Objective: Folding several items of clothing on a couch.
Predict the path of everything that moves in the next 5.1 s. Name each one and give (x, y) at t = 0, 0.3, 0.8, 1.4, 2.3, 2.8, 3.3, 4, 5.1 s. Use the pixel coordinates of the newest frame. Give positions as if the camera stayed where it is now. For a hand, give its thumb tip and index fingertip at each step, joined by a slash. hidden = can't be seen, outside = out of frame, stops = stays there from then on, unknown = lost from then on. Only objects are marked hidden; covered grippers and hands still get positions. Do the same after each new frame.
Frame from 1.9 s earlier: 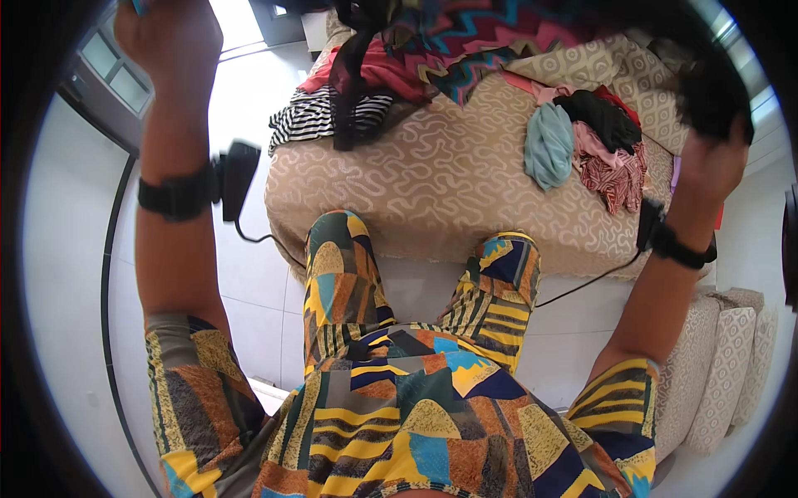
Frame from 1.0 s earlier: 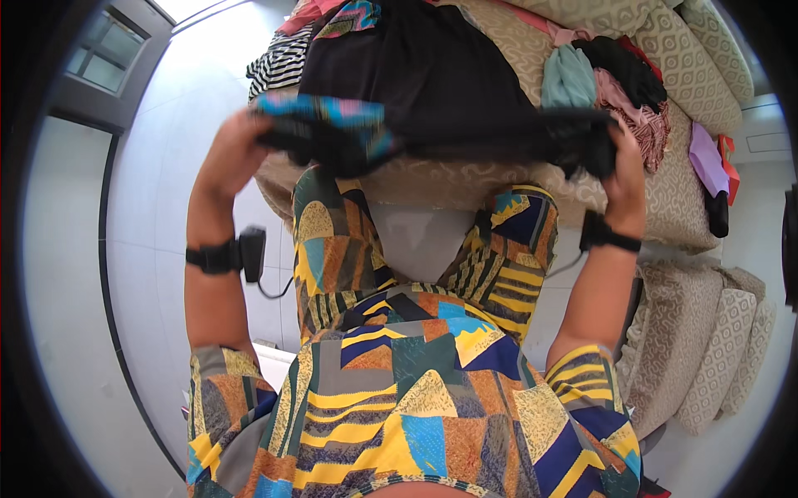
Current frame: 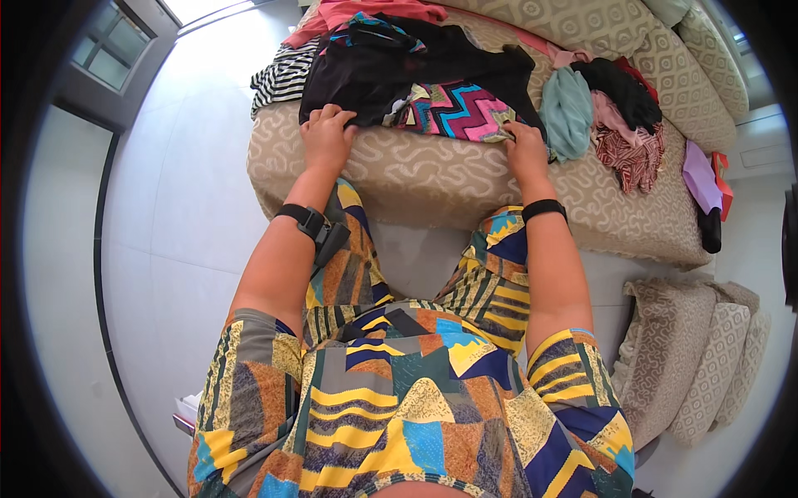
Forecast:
black garment with colorful zigzag print: (421, 82) (418, 85) (424, 137) (430, 107) (425, 134) (379, 119) (382, 123) (420, 116) (486, 128)
left hand: (352, 130)/(352, 113) (342, 124)/(340, 118) (289, 142)/(297, 151) (377, 148)/(381, 105) (351, 171)/(370, 146) (362, 171)/(379, 148) (371, 167)/(379, 151) (331, 137)/(330, 119) (364, 152)/(368, 146)
right hand: (506, 140)/(506, 124) (522, 144)/(523, 141) (565, 188)/(562, 186) (504, 168)/(513, 128) (546, 172)/(544, 162) (419, 143)/(395, 119) (409, 176)/(402, 136) (471, 107)/(478, 96) (533, 129)/(521, 127)

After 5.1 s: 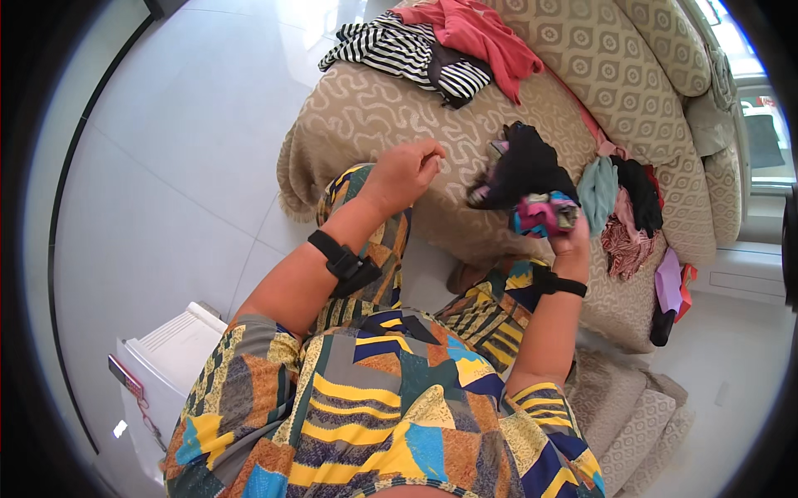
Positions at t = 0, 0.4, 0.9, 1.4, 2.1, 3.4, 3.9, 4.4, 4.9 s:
black garment with colorful zigzag print: (529, 182) (598, 89) (490, 73) (488, 148) stops
light teal garment: (597, 190) (597, 190) (597, 190) (616, 203) (605, 253) (531, 296) (501, 243) (571, 320) (529, 292)
left hand: (433, 160)/(437, 156) (432, 164)/(436, 161) (427, 161)/(430, 158) (416, 158)/(420, 159) (425, 175)/(428, 168) (438, 257)/(441, 251) (361, 130)/(431, 126) (391, 145)/(441, 153) (460, 246)/(463, 250)
right hand: (561, 197)/(553, 191) (590, 84)/(612, 68) (463, 127)/(468, 95) (571, 211)/(587, 195) (522, 238)/(519, 221) (551, 262)/(547, 254) (481, 263)/(495, 232) (494, 286)/(484, 257) (535, 274)/(519, 233)

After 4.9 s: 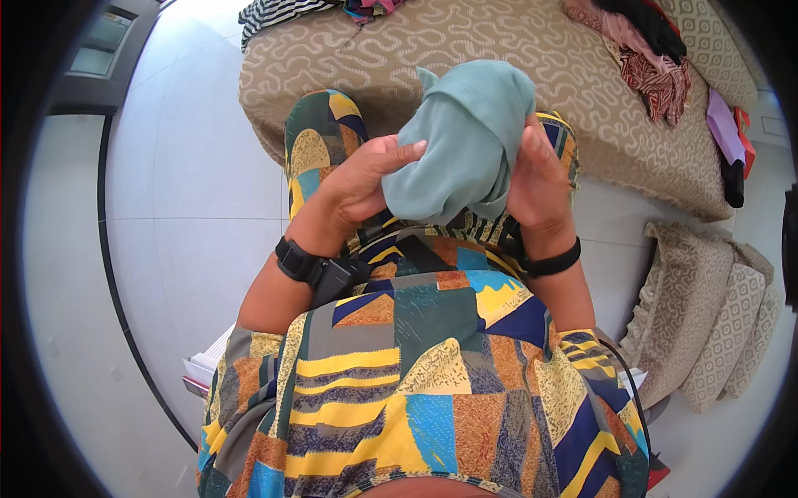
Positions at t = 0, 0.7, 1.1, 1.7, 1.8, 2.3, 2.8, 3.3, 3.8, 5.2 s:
light teal garment: (461, 139) (361, 106) (457, 154) (346, 127) (312, 135) (203, 245) (188, 248) (385, 98) outside (390, 34)
left hand: (420, 134)/(443, 139) (157, 136)/(221, 69) (391, 150)/(406, 135) (133, 170)/(145, 132) (125, 195)/(138, 151) (144, 274)/(143, 211) (108, 246)/(109, 186) (173, 111)/(183, 79) unknown
right hand: (529, 127)/(491, 87) (574, 115)/(555, 87) (593, 118)/(577, 87) (606, 114)/(598, 99) (545, 117)/(538, 99) (399, 199)/(383, 182) (374, 211)/(348, 180) (626, 86)/(599, 75) unknown

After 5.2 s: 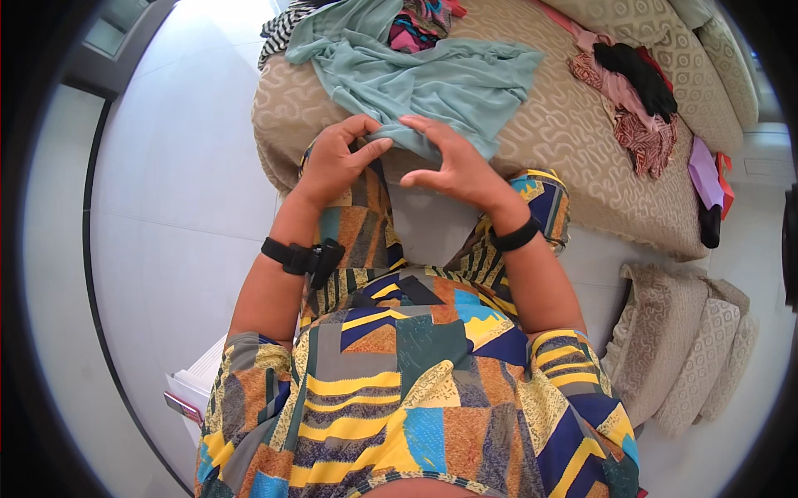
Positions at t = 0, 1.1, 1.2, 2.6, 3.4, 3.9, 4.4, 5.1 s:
light teal garment: (418, 81) (403, 58) (403, 58) (430, 158) outside stops
red and white patterned garment: (646, 142) (646, 142) (646, 142) (646, 142) (646, 142) (646, 142) (651, 148) (618, 140)
left hand: (386, 148)/(380, 146) (375, 132)/(382, 128) (377, 133)/(384, 128) (361, 118)/(379, 105) (326, 112)/(339, 108) (343, 113)/(351, 116) (347, 113)/(354, 114) (355, 119)/(360, 119)
right hand: (406, 174)/(409, 121) (461, 99)/(466, 75) (468, 96)/(470, 76) (445, 160)/(431, 131) (540, 77)/(553, 68) (601, 118)/(623, 107) (610, 125)/(611, 124) (531, 139)/(532, 136)

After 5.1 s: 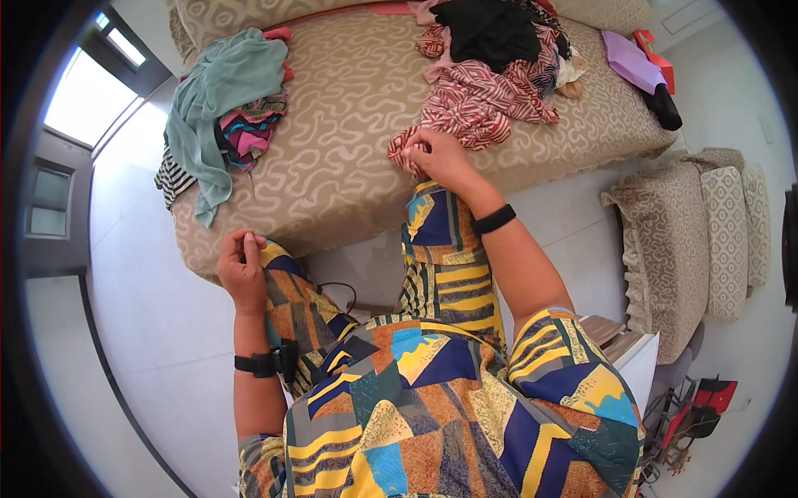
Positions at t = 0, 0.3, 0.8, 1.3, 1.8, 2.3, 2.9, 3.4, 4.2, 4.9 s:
red and white patterned garment: (476, 107) (490, 99) (506, 104) stops
plain black shirt: (490, 32) (490, 32) (477, 29) (486, 36) (354, 98) (314, 203) (285, 213) (278, 249) (251, 318) (257, 317)
left hand: (248, 234)/(252, 231) (247, 235)/(252, 232) (248, 234)/(252, 231) (250, 232)/(254, 231) (269, 232)/(263, 223) (289, 244)/(283, 220) (269, 242)/(242, 212) unknown
right hand: (409, 152)/(411, 147) (456, 125)/(458, 109) (504, 32)/(508, 15) (495, 60)/(500, 57) (392, 150)/(385, 142) (321, 320)/(316, 316) (495, 124)/(486, 114) (346, 240)/(336, 202) (356, 328)/(352, 322) (359, 274)/(349, 259)

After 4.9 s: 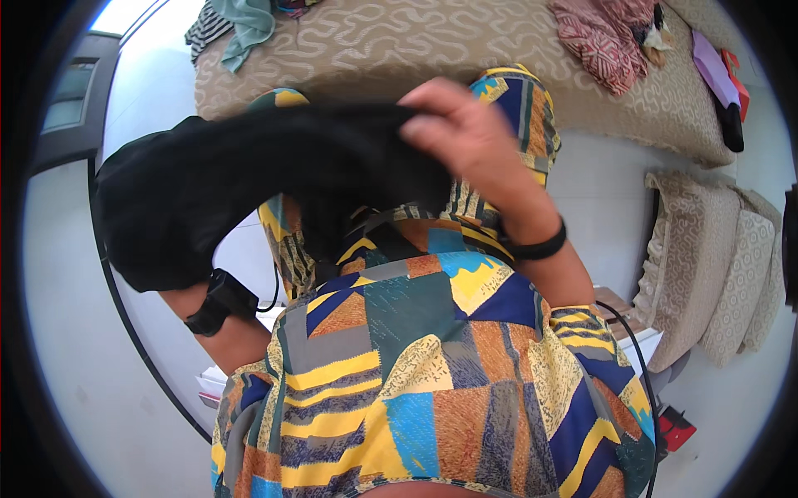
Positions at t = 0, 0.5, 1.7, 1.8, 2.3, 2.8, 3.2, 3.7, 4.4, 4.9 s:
plain black shirt: (256, 168) (242, 146) (220, 127) (194, 128) (163, 169) outside hidden (347, 29) (363, 75) outside
right hand: (419, 135)/(408, 115) (423, 115)/(416, 77) (415, 129)/(407, 109) (443, 94)/(432, 78) (440, 104)/(437, 88) outside unknown

